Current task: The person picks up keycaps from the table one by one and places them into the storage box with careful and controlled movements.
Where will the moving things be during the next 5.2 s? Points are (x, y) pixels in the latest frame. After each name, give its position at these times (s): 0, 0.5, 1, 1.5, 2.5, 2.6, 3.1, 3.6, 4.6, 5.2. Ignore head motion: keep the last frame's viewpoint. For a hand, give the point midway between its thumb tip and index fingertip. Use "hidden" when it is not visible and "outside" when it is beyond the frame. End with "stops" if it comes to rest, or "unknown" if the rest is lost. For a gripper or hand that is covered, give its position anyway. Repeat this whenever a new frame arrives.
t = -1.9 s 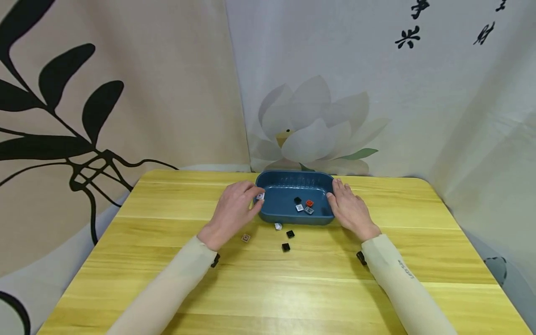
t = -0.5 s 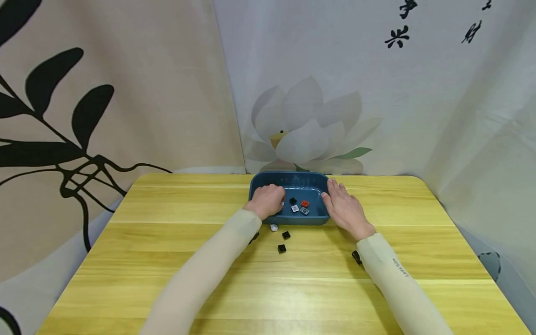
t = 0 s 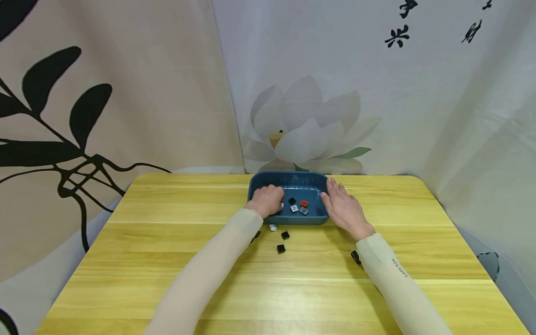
peach keycap: hidden hidden (220, 238) (220, 238) (220, 238) (220, 238) (221, 239) (221, 238) (252, 213) (266, 201)
left hand: (278, 203) (277, 196) (249, 190) (232, 208) (223, 235) (222, 237) (221, 242) (219, 240) (249, 215) (263, 200)

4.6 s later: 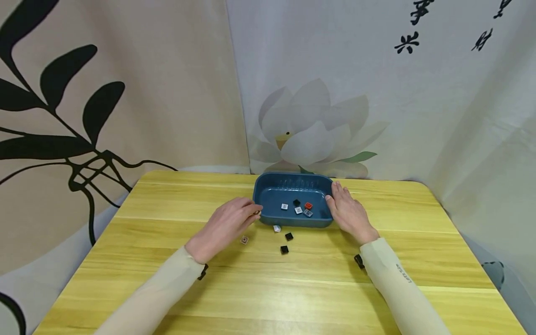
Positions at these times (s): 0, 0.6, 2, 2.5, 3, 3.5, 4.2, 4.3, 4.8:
peach keycap: (258, 213) (272, 201) hidden hidden (273, 202) stops
left hand: (255, 215) (269, 201) (273, 200) (273, 200) (275, 190) (253, 199) (243, 227) (243, 230) (246, 236)

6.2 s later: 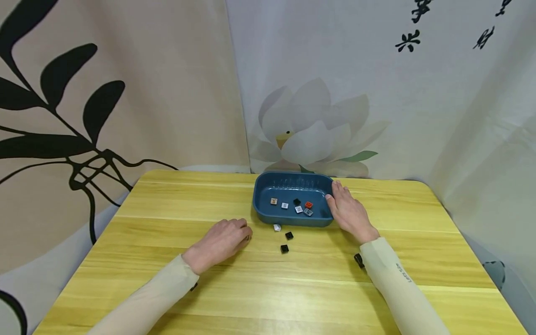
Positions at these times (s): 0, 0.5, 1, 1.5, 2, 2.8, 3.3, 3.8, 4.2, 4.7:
peach keycap: (248, 237) (255, 227) (268, 212) (275, 203) (277, 202) (277, 206) hidden hidden hidden hidden
left hand: (243, 238) (252, 228) (265, 213) (272, 204) (275, 202) (275, 208) (273, 208) (276, 205) (283, 213) (294, 228)

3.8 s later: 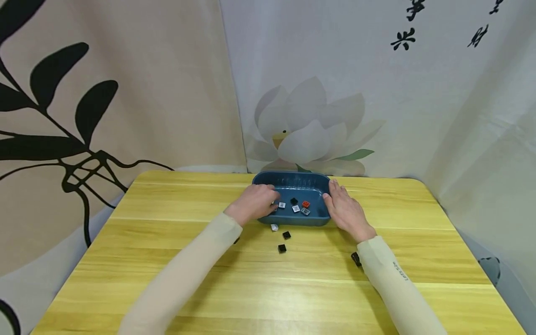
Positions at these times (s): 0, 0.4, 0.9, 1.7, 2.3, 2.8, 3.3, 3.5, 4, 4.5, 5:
black keycap: (281, 248) (281, 248) (281, 248) (281, 248) (281, 248) (281, 247) (280, 246) (282, 241) (283, 220) (284, 200) (285, 193)
left hand: (273, 205) (280, 212) (292, 227) (289, 256) (281, 255) (274, 255) (273, 252) (276, 249) (281, 224) (282, 201) (283, 195)

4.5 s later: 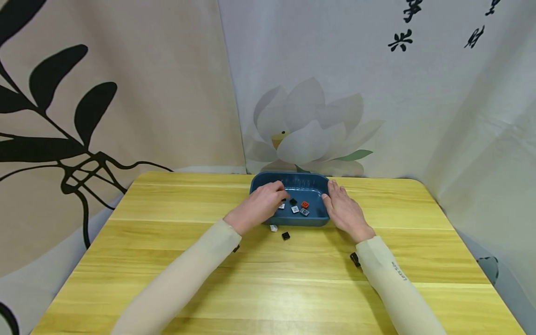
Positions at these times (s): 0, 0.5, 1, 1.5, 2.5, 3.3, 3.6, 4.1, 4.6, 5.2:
left hand: (281, 202) (282, 195) (278, 198) (279, 194) (271, 236) (275, 241) (265, 237) (260, 238) (256, 239) (273, 226)

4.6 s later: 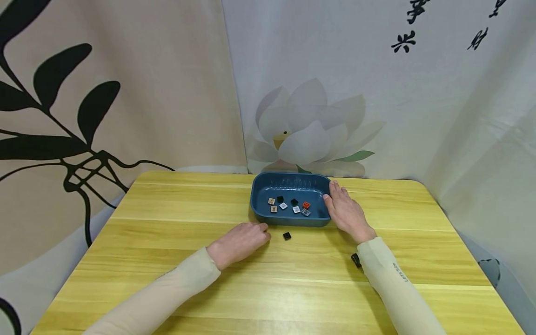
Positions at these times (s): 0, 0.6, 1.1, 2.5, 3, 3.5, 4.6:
left hand: (257, 238) (275, 226) (283, 210) (286, 209) (293, 204) (296, 235) (287, 253)

